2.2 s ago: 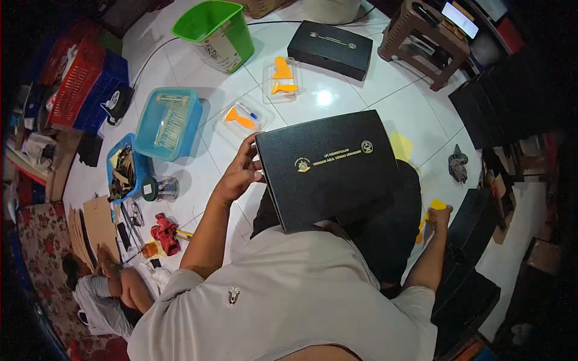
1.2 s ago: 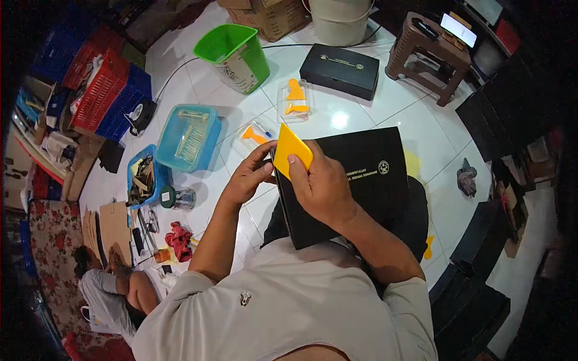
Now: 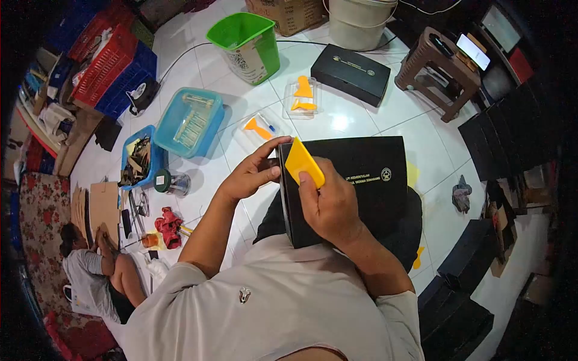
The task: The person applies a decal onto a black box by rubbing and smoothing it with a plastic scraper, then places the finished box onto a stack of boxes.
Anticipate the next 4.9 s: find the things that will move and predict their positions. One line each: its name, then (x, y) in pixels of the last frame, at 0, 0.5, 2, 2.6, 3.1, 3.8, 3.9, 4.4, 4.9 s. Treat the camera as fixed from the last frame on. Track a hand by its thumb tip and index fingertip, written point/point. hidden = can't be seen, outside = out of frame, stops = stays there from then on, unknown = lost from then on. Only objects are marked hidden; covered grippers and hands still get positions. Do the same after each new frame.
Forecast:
black box with gold lettering: (354, 188) (361, 184) (361, 184) (361, 180) (363, 180) (369, 183) (368, 184) (363, 183) (364, 186)
yellow rectangular plastic scraper: (303, 164) (313, 168) (301, 192) (298, 194) (306, 204) (308, 180) (307, 181) (303, 188) (308, 181)
left hand: (282, 171)/(288, 139) (282, 172)/(289, 140) (287, 168)/(296, 138) (290, 171)/(304, 139) (292, 166)/(305, 141) (292, 160)/(305, 143) (292, 160)/(305, 142) (291, 166)/(304, 142) (291, 169)/(302, 140)
right hand: (300, 179)/(305, 166) (318, 175)/(317, 152) (304, 181)/(300, 163) (309, 186)/(306, 176) (313, 198)/(313, 189) (313, 177)/(311, 150) (312, 179)/(309, 151) (307, 193)/(304, 163) (314, 194)/(319, 163)

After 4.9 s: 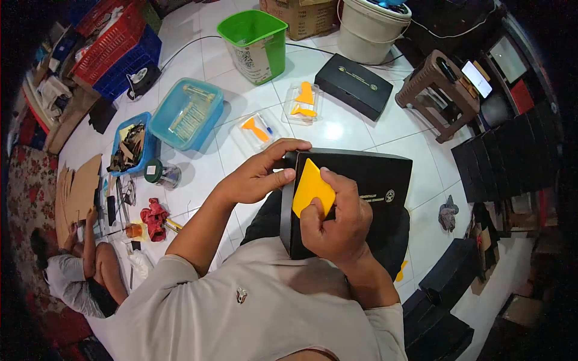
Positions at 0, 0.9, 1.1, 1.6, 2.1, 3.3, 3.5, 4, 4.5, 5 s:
black box with gold lettering: (363, 199) (375, 202) (373, 202) (365, 204) (365, 203) (351, 203) (351, 203) (352, 203) (360, 204) (362, 203)
yellow rectangular plastic scraper: (312, 190) (319, 164) (317, 169) (314, 179) (318, 177) (299, 231) (298, 235) (304, 219) (311, 189) (312, 170)
left hand: (294, 175)/(307, 148) (301, 176)/(314, 149) (300, 166)/(315, 152) (300, 173)/(315, 153) (302, 176)/(317, 151) (290, 228)/(311, 152) (289, 233)/(310, 151) (292, 223)/(312, 149) (297, 202)/(312, 151) (298, 178)/(311, 152)
right hand: (316, 203)/(326, 173) (313, 175)/(334, 144) (313, 180)/(334, 143) (305, 189)/(319, 151) (308, 187)/(320, 154) (292, 242)/(298, 206) (293, 246)/(296, 211) (295, 231)/(307, 194) (301, 199)/(315, 164) (303, 178)/(320, 142)

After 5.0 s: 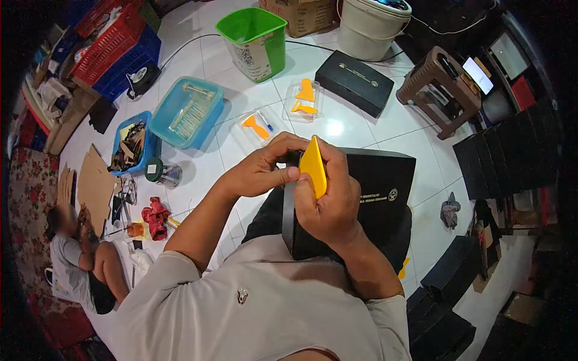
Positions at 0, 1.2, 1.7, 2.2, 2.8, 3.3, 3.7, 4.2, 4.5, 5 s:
black box with gold lettering: (363, 200) (349, 199) (351, 200) (357, 200) (334, 192) (337, 192) (335, 192) (333, 192) (334, 193) (328, 166)
yellow rectangular plastic scraper: (312, 167) (299, 233) (301, 205) (305, 168) (383, 147) (392, 161) (389, 161) (388, 161) (388, 161) (401, 168)
left hand: (299, 175)/(311, 149) (288, 235)/(302, 144) (291, 220)/(306, 145) (294, 197)/(305, 147) (282, 148)/(293, 141) (275, 147)/(287, 144) (277, 164)/(283, 142) (281, 211)/(270, 157) (282, 227)/(272, 167) (277, 183)/(263, 134)
right hand: (303, 175)/(320, 139) (291, 246)/(297, 209) (294, 215)/(304, 179) (296, 180)/(307, 145) (383, 147)/(393, 117) (380, 155)/(384, 144) (380, 155)/(384, 144) (378, 155)/(382, 145) (378, 155)/(383, 146) (390, 160)/(395, 151)

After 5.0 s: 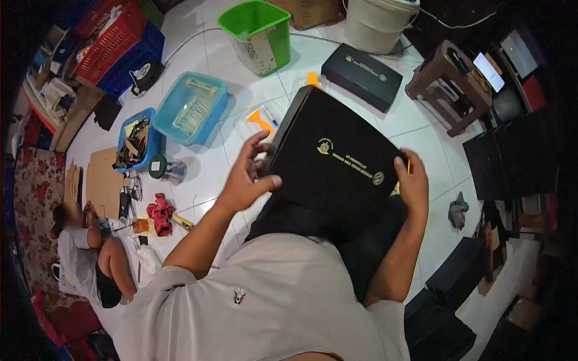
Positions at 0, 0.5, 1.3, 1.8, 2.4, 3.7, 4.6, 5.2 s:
black box with gold lettering: (332, 164) (315, 151) (337, 176) (341, 180) (344, 187) (346, 189) (342, 191) (347, 191)
yellow rectangular plastic scraper: (408, 167) (410, 169) (401, 149) (400, 148) (392, 152) (404, 159) (364, 151) (393, 159)
left hand: (278, 183)/(264, 132) (247, 111)/(254, 85) (310, 122)/(327, 108) (317, 129)/(334, 115) (327, 139)/(342, 121) (330, 145)/(345, 124) (333, 148)/(348, 127) (334, 148)/(350, 128)
right hand: (397, 159)/(402, 150) (406, 173)/(408, 154) (411, 163)/(412, 150) (411, 161)/(411, 147) (400, 166)/(398, 146) (414, 165)/(403, 151) (382, 159)/(369, 140) (406, 169)/(395, 148)

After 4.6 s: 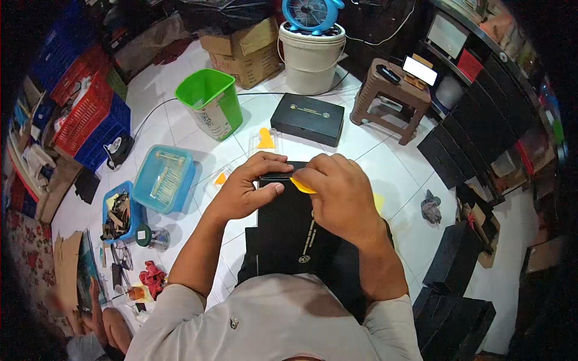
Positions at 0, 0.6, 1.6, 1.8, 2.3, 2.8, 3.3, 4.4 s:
black box with gold lettering: (296, 222) (300, 221) (302, 219) (303, 218) (307, 216) (303, 221) (310, 219) (311, 227)
yellow rectangular plastic scraper: (303, 186) (330, 184) (347, 193) (359, 193) (380, 176) (301, 182) (378, 165) (338, 191)
left hand: (280, 190)/(288, 170) (281, 190)/(290, 171) (286, 193)/(299, 170) (286, 191)/(300, 169) (285, 190)/(299, 170) (287, 196)/(298, 167) (287, 201)/(292, 175) (293, 209)/(290, 147)
right hand: (319, 187)/(304, 176) (344, 189)/(328, 176) (363, 202)/(360, 187) (374, 205)/(373, 192) (375, 177)/(375, 170) (313, 197)/(313, 184) (384, 152)/(388, 138) (331, 181)/(331, 170)

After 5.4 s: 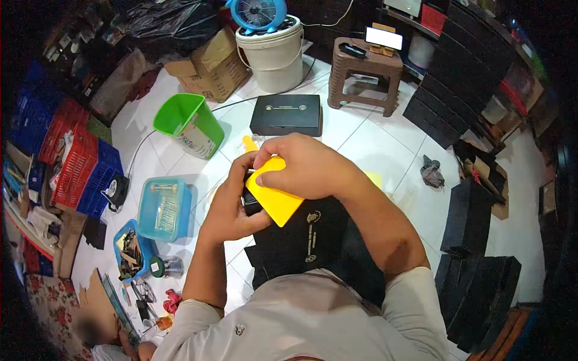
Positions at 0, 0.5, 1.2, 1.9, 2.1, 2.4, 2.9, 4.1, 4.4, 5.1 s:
black box with gold lettering: (300, 229) (297, 217) (261, 212) (248, 168) (270, 176) (279, 173) (276, 180) (285, 214) stops
yellow rectangular plastic scraper: (275, 191) (358, 171) (340, 199) (341, 209) (341, 211) (344, 206) (344, 208) (285, 167) (308, 167) (307, 173)
left hand: (273, 208)/(258, 154) (272, 208)/(261, 155) (209, 191)/(206, 173) (196, 196)/(200, 192) (219, 198)/(214, 188) (234, 201)/(220, 187) (244, 218)/(217, 192) (281, 193)/(250, 155) (279, 202)/(246, 164) (278, 199)/(246, 162)
right hand: (265, 178)/(263, 164) (349, 161)/(350, 155) (340, 187)/(336, 182) (328, 183)/(315, 188) (329, 184)/(324, 193) (333, 181)/(331, 190) (332, 181)/(323, 181) (251, 148)/(268, 139) (279, 156)/(301, 147) (282, 155)/(303, 145)

